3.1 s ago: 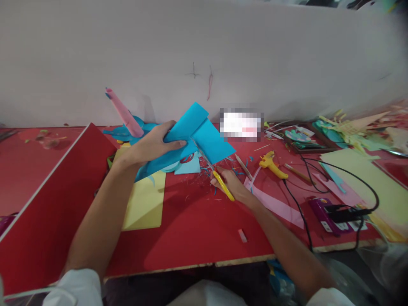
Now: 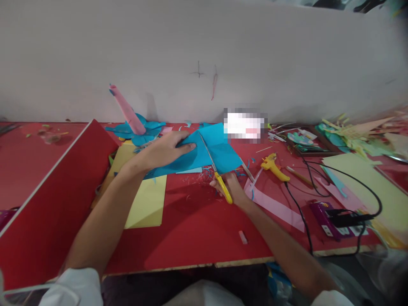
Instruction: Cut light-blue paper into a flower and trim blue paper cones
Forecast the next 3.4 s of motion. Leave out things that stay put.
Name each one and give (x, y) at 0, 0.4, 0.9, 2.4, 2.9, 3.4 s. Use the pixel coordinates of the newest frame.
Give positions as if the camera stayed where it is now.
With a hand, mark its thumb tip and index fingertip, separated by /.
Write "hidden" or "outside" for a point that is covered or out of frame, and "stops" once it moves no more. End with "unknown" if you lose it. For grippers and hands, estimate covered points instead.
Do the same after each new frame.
yellow-handled scissors: hidden (216, 172) (228, 167) hidden (223, 166) hidden
blue paper cone: (182, 156) (182, 158) (189, 159) (188, 146) (184, 147) (185, 137)
blue paper strip: (224, 150) (219, 142) (244, 155) stops
left hand: (197, 145)/(185, 149) (200, 149)/(188, 153) (206, 167)/(204, 141) (199, 160)/(201, 128) (198, 164)/(197, 130) (201, 150)/(195, 118)

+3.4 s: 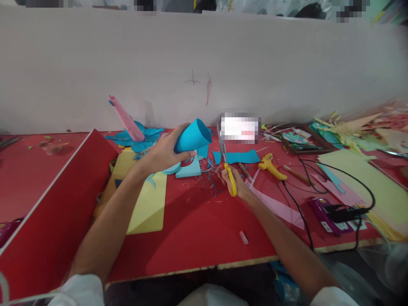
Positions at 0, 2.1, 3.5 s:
left hand: (199, 153)/(192, 123) (197, 149)/(192, 119) (192, 147)/(192, 120)

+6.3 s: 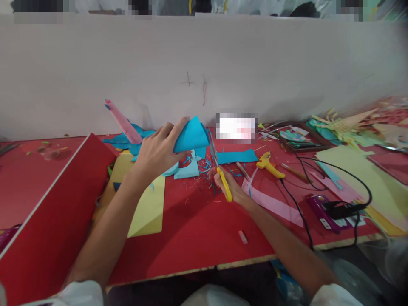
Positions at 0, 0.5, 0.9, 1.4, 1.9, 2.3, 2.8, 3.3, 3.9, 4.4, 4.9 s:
blue paper cone: (180, 140) (180, 141) (180, 141) (179, 143) (181, 143) (181, 140) (180, 151) (176, 152) (178, 153) (179, 148) (177, 153)
left hand: (185, 149)/(185, 118) (177, 146)/(187, 120) (180, 148)/(187, 121) (181, 152)/(188, 123) (192, 151)/(188, 122) (186, 151)/(186, 124) (191, 165)/(190, 130) (186, 166)/(187, 131) (188, 167)/(188, 133) (190, 159)/(188, 130) (187, 166)/(188, 135)
right hand: (211, 172)/(210, 176) (211, 173)/(213, 179) (209, 173)/(216, 180) (209, 174)/(213, 178) (214, 169)/(218, 179) (212, 171)/(216, 176) (211, 173)/(216, 178) stops

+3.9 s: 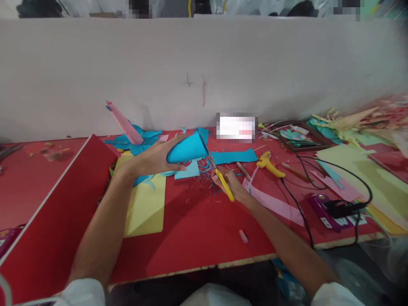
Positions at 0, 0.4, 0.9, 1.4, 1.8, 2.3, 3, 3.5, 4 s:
blue paper cone: (178, 153) (179, 148) (177, 153) (179, 150) (177, 144) stops
left hand: (188, 167)/(188, 133) (190, 159)/(188, 130) (187, 166)/(188, 135) (191, 163)/(188, 133) (187, 155)/(183, 124) (187, 153)/(184, 123) (186, 155)/(185, 126) (185, 156)/(185, 127) (190, 153)/(184, 125)

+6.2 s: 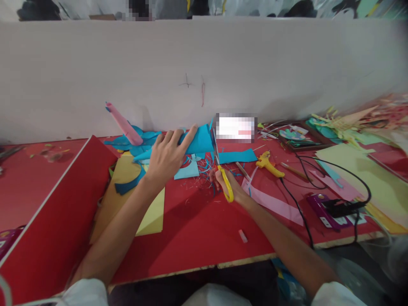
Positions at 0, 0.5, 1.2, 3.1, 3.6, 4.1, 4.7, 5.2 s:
blue paper cone: (182, 143) (181, 143) (180, 146) (174, 152) (174, 152) (173, 147) (177, 152) (173, 149)
left hand: (182, 147)/(196, 124) (182, 147)/(196, 125) (185, 153)/(184, 133) (185, 165)/(180, 140) (184, 165)/(182, 143) (186, 161)/(178, 134) (188, 163)/(185, 138) (185, 151)/(181, 135)

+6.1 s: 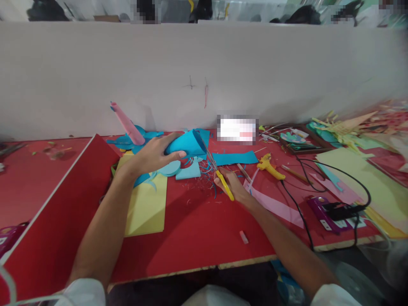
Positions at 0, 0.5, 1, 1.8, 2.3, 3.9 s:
left hand: (188, 151)/(183, 137) (187, 153)/(185, 133) (185, 152)/(180, 135) (186, 155)/(184, 130) (182, 155)/(182, 131) (189, 163)/(186, 135)

